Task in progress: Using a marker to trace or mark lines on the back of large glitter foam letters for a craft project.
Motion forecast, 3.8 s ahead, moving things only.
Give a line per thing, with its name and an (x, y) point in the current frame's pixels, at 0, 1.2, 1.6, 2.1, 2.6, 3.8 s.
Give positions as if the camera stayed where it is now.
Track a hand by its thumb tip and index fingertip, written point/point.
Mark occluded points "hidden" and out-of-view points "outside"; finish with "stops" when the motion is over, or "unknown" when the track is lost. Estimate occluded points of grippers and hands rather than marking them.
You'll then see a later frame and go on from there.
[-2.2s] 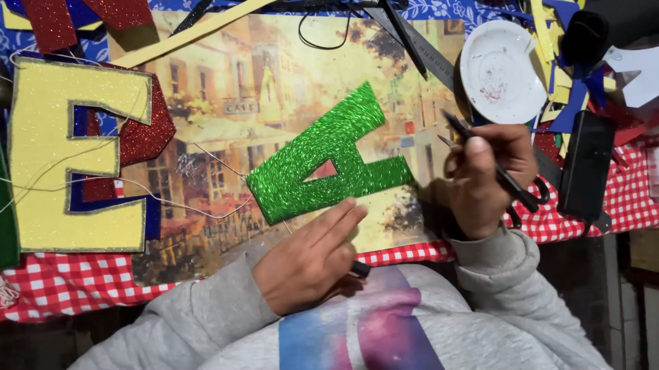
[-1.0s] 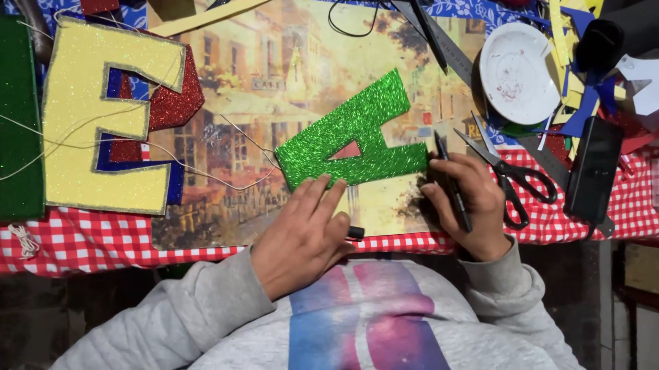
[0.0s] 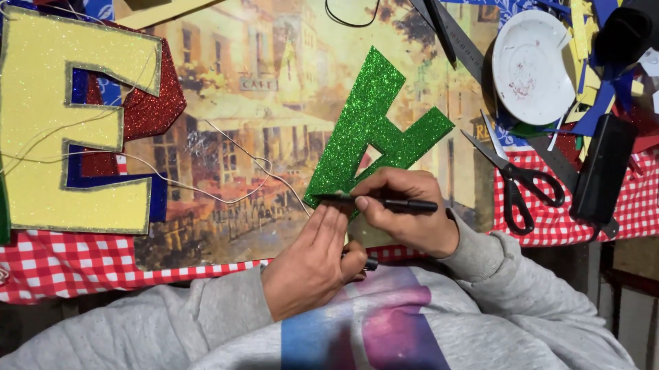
black marker: (379, 202) (372, 207) (389, 177) (399, 184) (379, 205) (393, 170)
right hand: (362, 204)/(359, 194) (357, 211)/(354, 199) (373, 177)/(370, 168) (365, 180)/(374, 168) (343, 205)/(355, 199) (358, 166)/(370, 164)

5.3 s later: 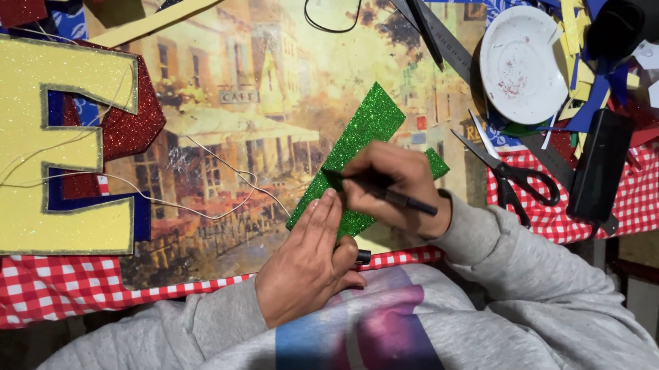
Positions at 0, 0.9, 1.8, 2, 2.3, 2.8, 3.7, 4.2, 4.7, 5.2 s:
green glitter foam letter A: (356, 168) (356, 171) (358, 179) (354, 180) (357, 179) stops
black marker: (382, 192) (400, 168) (416, 145) (399, 171) (403, 158) (410, 153) (424, 139) (418, 144) (423, 139) (428, 122)
left hand: (367, 287)/(335, 247) (368, 287)/(335, 248) (351, 254)/(342, 244) (344, 248)/(340, 239) (342, 249)/(339, 238) (343, 250)/(337, 242) stops
right hand: (349, 189)/(352, 173) (361, 163)/(365, 153) (373, 147)/(382, 135) (360, 166)/(371, 162) (363, 153)/(373, 150) (369, 146)/(378, 145) (380, 128)/(392, 133) (375, 140)/(386, 141) (379, 131)/(391, 134) (389, 107)/(401, 113)

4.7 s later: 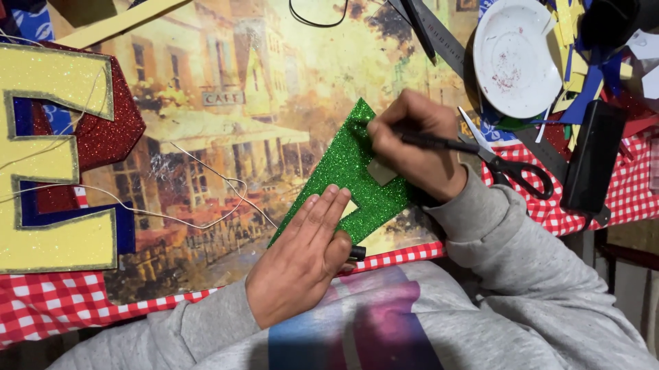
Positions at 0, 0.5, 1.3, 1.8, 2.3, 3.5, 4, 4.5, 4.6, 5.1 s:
green glitter foam letter A: (355, 182) (354, 182) (356, 182) (355, 183) (356, 181) (355, 182) (355, 182) (357, 181) (355, 181) (351, 158)
black marker: (417, 137) (422, 119) (430, 136) (422, 125) (417, 137) (419, 129) (417, 129) (429, 119) (451, 113) (449, 173)
black marker cap: (356, 253) (357, 252) (356, 252) (357, 252) (359, 252) (357, 251) (356, 250) (356, 249) (354, 246) (321, 223)
left hand: (339, 253)/(333, 242) (339, 255)/(332, 245) (340, 253)/(333, 242) (343, 255)/(333, 244) (348, 258)/(335, 244) (346, 256)/(333, 243) (344, 253)/(333, 242) (346, 254)/(333, 241) (346, 255)/(332, 241) (318, 234)/(309, 194)
right hand: (372, 128)/(385, 132) (382, 104)/(395, 109) (383, 124)/(392, 125) (380, 112)/(392, 115) (376, 130)/(387, 131) (379, 120)/(393, 124) (376, 121)/(390, 123) (392, 101)/(403, 106) (420, 85)/(428, 93) (412, 161)/(421, 141)

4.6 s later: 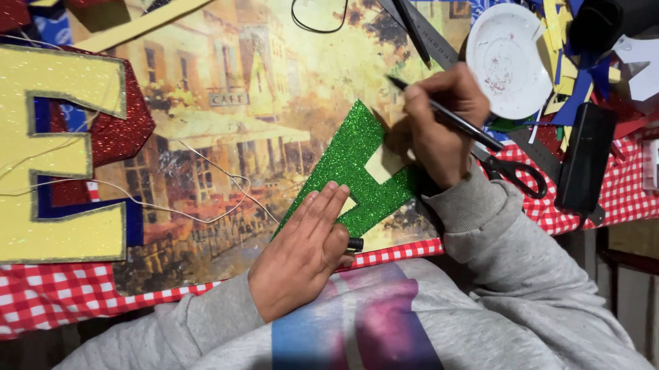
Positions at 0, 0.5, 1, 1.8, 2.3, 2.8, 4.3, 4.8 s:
green glitter foam letter A: (354, 181) (349, 157) (346, 150) (332, 183) (297, 45) (285, 40) (293, 91) (291, 89)
black marker: (445, 113) (445, 170) (421, 189) (375, 259) (489, 152) (488, 149) (402, 139) (403, 132)
black marker cap: (354, 245) (321, 221) (288, 229) (216, 144) outside outside (325, 93) (324, 90)
left hand: (347, 254)/(333, 241) (319, 232)/(309, 192) (285, 240)/(276, 208) (310, 180)/(254, 145) outside outside (325, 165)/(317, 83) (325, 162)/(316, 77)
right hand: (414, 87)/(422, 94) (408, 159)/(417, 139) (383, 187)/(391, 151) (328, 274)/(343, 229) (450, 139)/(468, 108) (452, 134)/(463, 107) (371, 144)/(365, 141) (372, 136)/(367, 131)

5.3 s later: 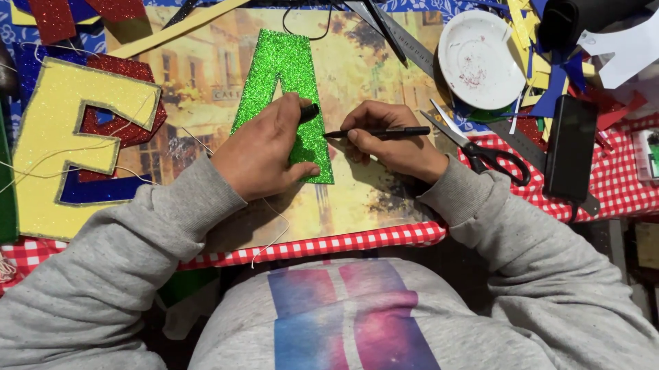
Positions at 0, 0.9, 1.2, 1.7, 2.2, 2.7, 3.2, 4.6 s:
green glitter foam letter A: (283, 113) (282, 113) (283, 114) (281, 117) (278, 120) (301, 157) (299, 153) (334, 184)
black marker: (378, 133) (373, 114) (371, 109) (410, 98) (471, 172) (461, 191) (404, 203) (420, 171)
black marker cap: (309, 112) (308, 113) (308, 114) (307, 116) (249, 114) (278, 159) (306, 160) (332, 232)
left hand: (316, 173)/(301, 103) (318, 172)/(303, 108) (317, 175)/(302, 107) (317, 177)/(302, 109) (239, 143)/(229, 115) (273, 191)/(261, 165) (301, 188)/(304, 143) (313, 241)/(318, 215)
right hand: (351, 135)/(345, 132) (346, 114)/(342, 112) (345, 106)/(342, 104) (390, 92)/(380, 93) (454, 153)/(448, 148) (440, 175)/(435, 169) (379, 202)/(379, 188) (404, 164)/(407, 145)

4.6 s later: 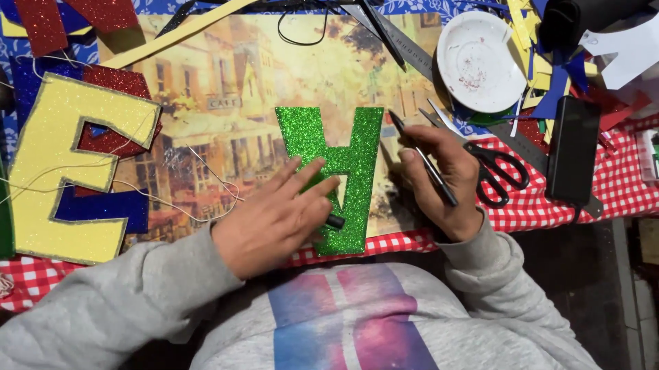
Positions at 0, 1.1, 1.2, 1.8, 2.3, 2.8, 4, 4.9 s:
black marker: (423, 159) (383, 200) (389, 198) (374, 206) (378, 207) (388, 197) (441, 180) (410, 163)
black marker cap: (335, 221) (362, 249) (362, 250) (363, 249) (363, 248) (364, 249) (353, 224) (353, 225)
left hand: (315, 230)/(320, 204) (345, 250)/(339, 232) (344, 251)/(340, 231) (344, 252)/(339, 232) (344, 251)/(338, 233) (344, 249)/(340, 230) (351, 245)/(329, 215) (339, 232)/(337, 214)
right hand: (406, 152)/(410, 133) (364, 192)/(369, 179) (372, 184)/(377, 174) (357, 197)/(361, 184) (360, 197)/(362, 182) (372, 183)/(377, 174) (432, 170)/(431, 161) (390, 165)/(386, 160)

